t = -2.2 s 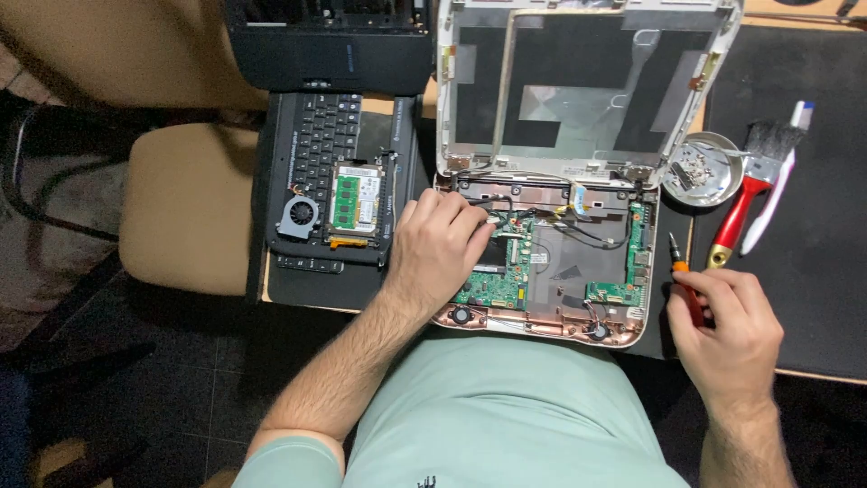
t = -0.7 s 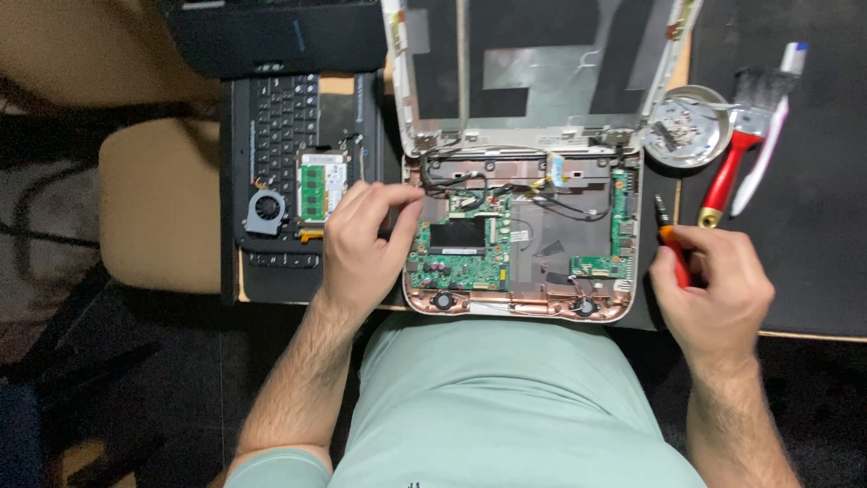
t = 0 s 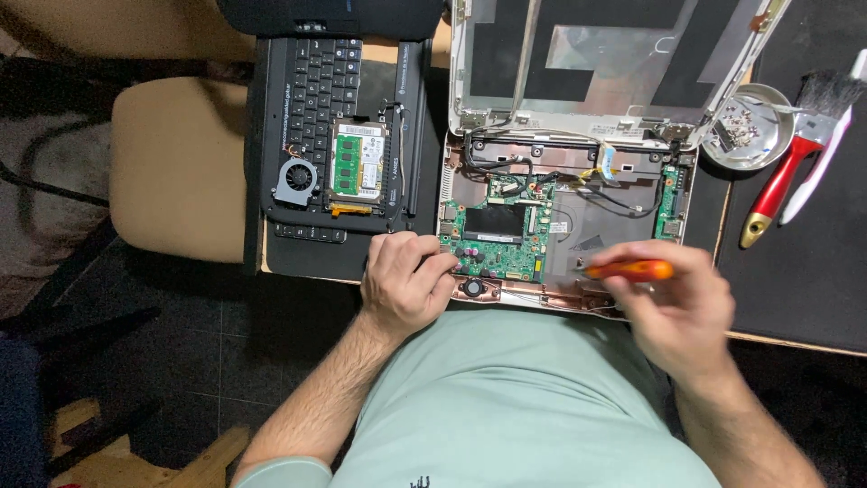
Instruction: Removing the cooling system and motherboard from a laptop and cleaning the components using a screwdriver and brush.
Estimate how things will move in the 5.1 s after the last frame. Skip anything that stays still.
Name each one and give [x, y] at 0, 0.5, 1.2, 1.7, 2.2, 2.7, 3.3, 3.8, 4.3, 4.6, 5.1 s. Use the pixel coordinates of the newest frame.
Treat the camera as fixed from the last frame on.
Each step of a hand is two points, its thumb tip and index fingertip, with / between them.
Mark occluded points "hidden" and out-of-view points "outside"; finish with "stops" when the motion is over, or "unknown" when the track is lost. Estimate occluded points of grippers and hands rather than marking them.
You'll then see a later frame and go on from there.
red and orange screwdriver: [626, 271] [560, 277] [557, 280] [538, 285] [557, 300] [550, 285] [553, 283] [555, 273] [594, 258] [864, 188] outside
right hand: [609, 281]/[633, 254] [553, 275]/[571, 253] [550, 279]/[567, 266] [542, 310]/[536, 288] [543, 313]/[538, 298] [560, 280]/[517, 286] [555, 286]/[535, 282] [561, 285]/[534, 253] [618, 257]/[582, 236] [806, 165]/outside [845, 115]/[839, 115]

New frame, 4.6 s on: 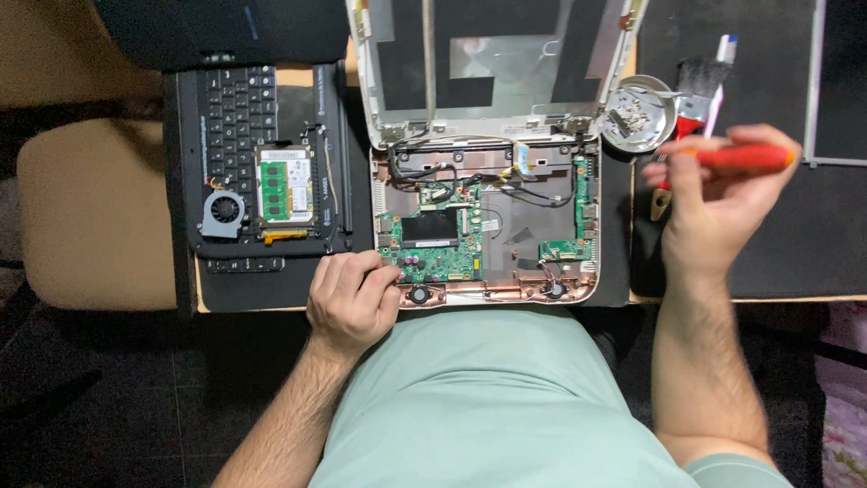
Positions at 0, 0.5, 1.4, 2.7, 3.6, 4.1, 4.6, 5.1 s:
red and orange screwdriver: [729, 159] [728, 109] [408, 272] [382, 287] [381, 284] [386, 282] [389, 272] [435, 242]
left hand: [385, 273]/[393, 272] [375, 272]/[381, 264] [411, 303]/[382, 289] [407, 306]/[383, 291] [403, 310]/[383, 290] [387, 285]/[374, 296] [385, 284]/[373, 299] [385, 284]/[384, 294]
right hand: [683, 145]/[736, 144] [705, 99]/[702, 98] [409, 280]/[392, 260] [378, 294]/[360, 288] [372, 284]/[367, 289] [383, 283]/[372, 273] [380, 287]/[372, 273] [426, 251]/[415, 232]

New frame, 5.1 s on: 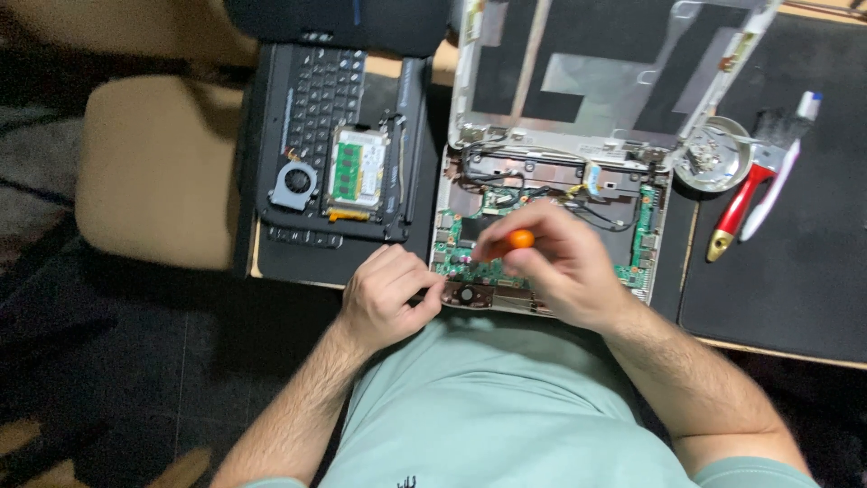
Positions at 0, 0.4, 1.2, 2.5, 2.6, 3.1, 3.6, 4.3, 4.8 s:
red and orange screwdriver: [509, 244] [766, 197] [704, 168] [521, 165] [513, 170] [509, 170] [517, 168] [517, 175] [510, 159]
left hand: [443, 277]/[439, 286] [445, 270]/[440, 281] [473, 258]/[459, 222] [505, 279]/[482, 211] [504, 277]/[482, 212] [507, 274]/[484, 210] [507, 267]/[486, 209] stops
right hand: [501, 251]/[489, 231] [820, 184]/[800, 180] [661, 178]/[692, 150] [505, 179]/[505, 152] [507, 168]/[498, 160] [524, 157]/[483, 156] [501, 180]/[497, 154] [503, 184]/[498, 156] [516, 160]/[489, 146]

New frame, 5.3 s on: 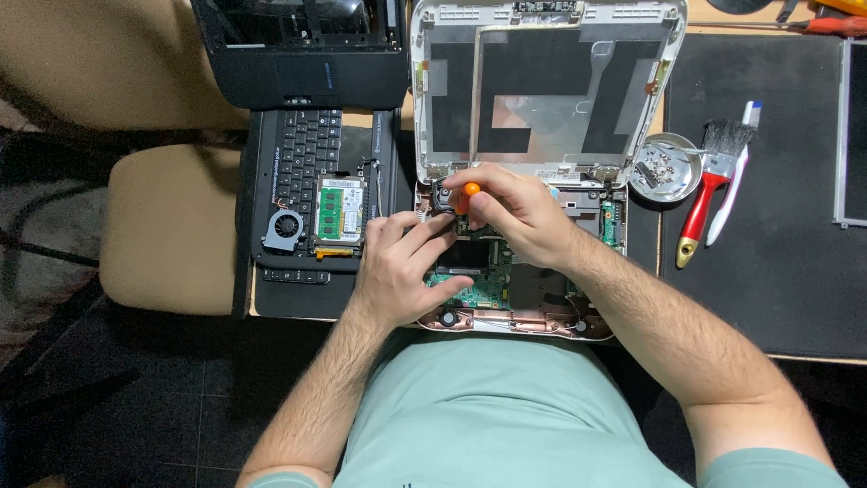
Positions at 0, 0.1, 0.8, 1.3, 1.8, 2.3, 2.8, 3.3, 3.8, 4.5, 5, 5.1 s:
red and orange screwdriver: [466, 195] [470, 198] [478, 192] [479, 194] [476, 199] stops
right hand: [474, 191]/[446, 184] [477, 193]/[444, 191] [472, 195]/[450, 189] [475, 197]/[453, 190] [469, 200]/[449, 193] [470, 198]/[450, 194] [472, 203]/[446, 191] [484, 195]/[464, 204] [481, 191]/[463, 203] [479, 199]/[459, 205] [479, 195]/[456, 188] [463, 217]/[459, 194]

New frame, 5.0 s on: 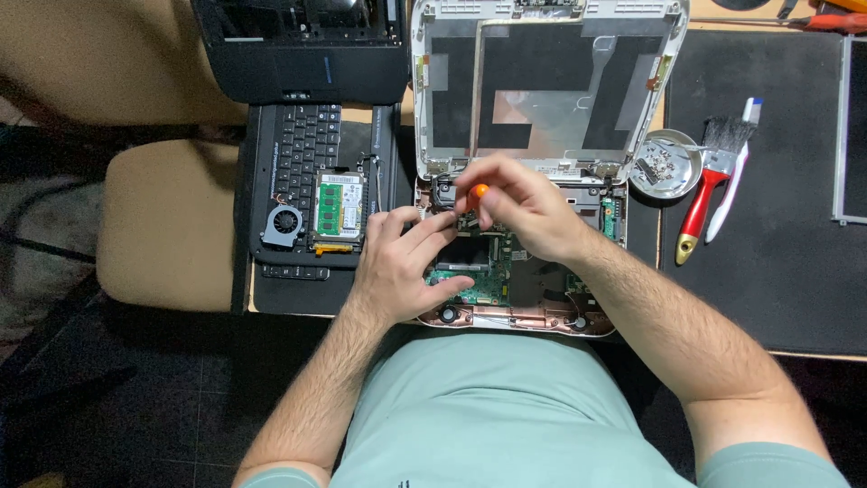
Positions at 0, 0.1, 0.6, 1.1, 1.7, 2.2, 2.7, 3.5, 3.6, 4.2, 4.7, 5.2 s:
red and orange screwdriver: [477, 194] [477, 201] [490, 185] [561, 194] [763, 150] [755, 174] [573, 290] [576, 285] [580, 284] [562, 275] [578, 255] [549, 232]
green laptop motherboard: [471, 263] [471, 263] [471, 263] [471, 263] [471, 263] [471, 263] [471, 263] [471, 259] [471, 264] [447, 275] [454, 280] [465, 283]
left hand: [478, 284]/[454, 236] [477, 284]/[453, 237] [450, 225]/[445, 219] [443, 252]/[440, 258] [437, 270]/[426, 277] [432, 271]/[424, 273] [462, 304]/[446, 255] [469, 304]/[453, 256] [466, 307]/[450, 253] [444, 313]/[417, 257] [459, 324]/[434, 265] [475, 331]/[446, 273]
right hand: [480, 191]/[456, 183] [463, 213]/[459, 189] [480, 194]/[460, 180] [536, 213]/[541, 185] [734, 145]/[757, 147] [736, 167]/[722, 172] [557, 303]/[537, 301] [549, 318]/[527, 296] [552, 315]/[551, 304] [524, 312]/[535, 303] [534, 291]/[566, 286] [521, 260]/[539, 253]

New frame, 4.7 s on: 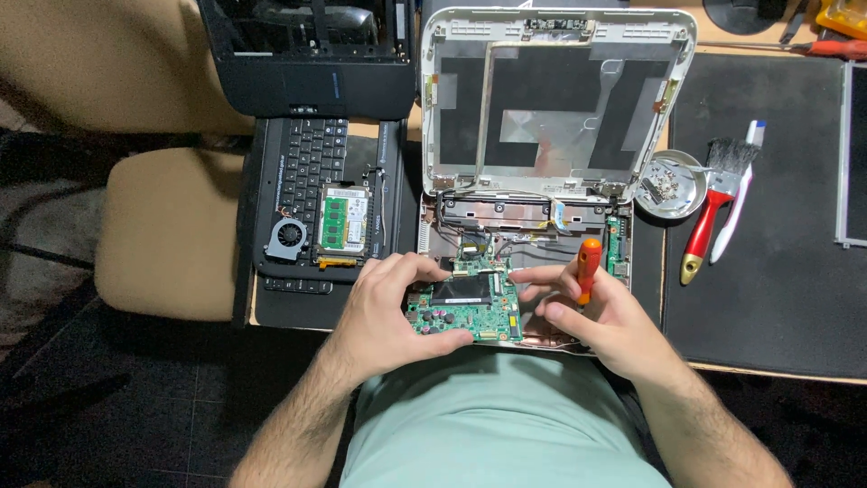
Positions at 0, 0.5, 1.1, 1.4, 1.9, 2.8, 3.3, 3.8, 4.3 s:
red and orange screwdriver: [587, 272] [556, 248] [551, 231] [550, 240] [596, 258] [515, 215] [381, 131] [373, 123] [379, 119]
green laptop motherboard: [463, 298] [475, 301] [457, 304] [439, 313] [484, 292] [403, 255] [281, 151] [288, 137] [292, 152]
left hand: [466, 341]/[441, 280] [482, 348]/[453, 289] [462, 352]/[436, 290] [443, 364]/[418, 301] [488, 364]/[460, 281] [361, 281]/[360, 235] [252, 173]/[257, 158] [260, 151]/[257, 132] [265, 161]/[266, 147]
right hand: [542, 308]/[574, 303] [528, 275]/[546, 270] [532, 250]/[542, 245] [527, 257]/[545, 242] [540, 284]/[572, 279] [455, 262]/[502, 236] [337, 177]/[347, 126] [343, 164]/[364, 147] [347, 159]/[371, 145]

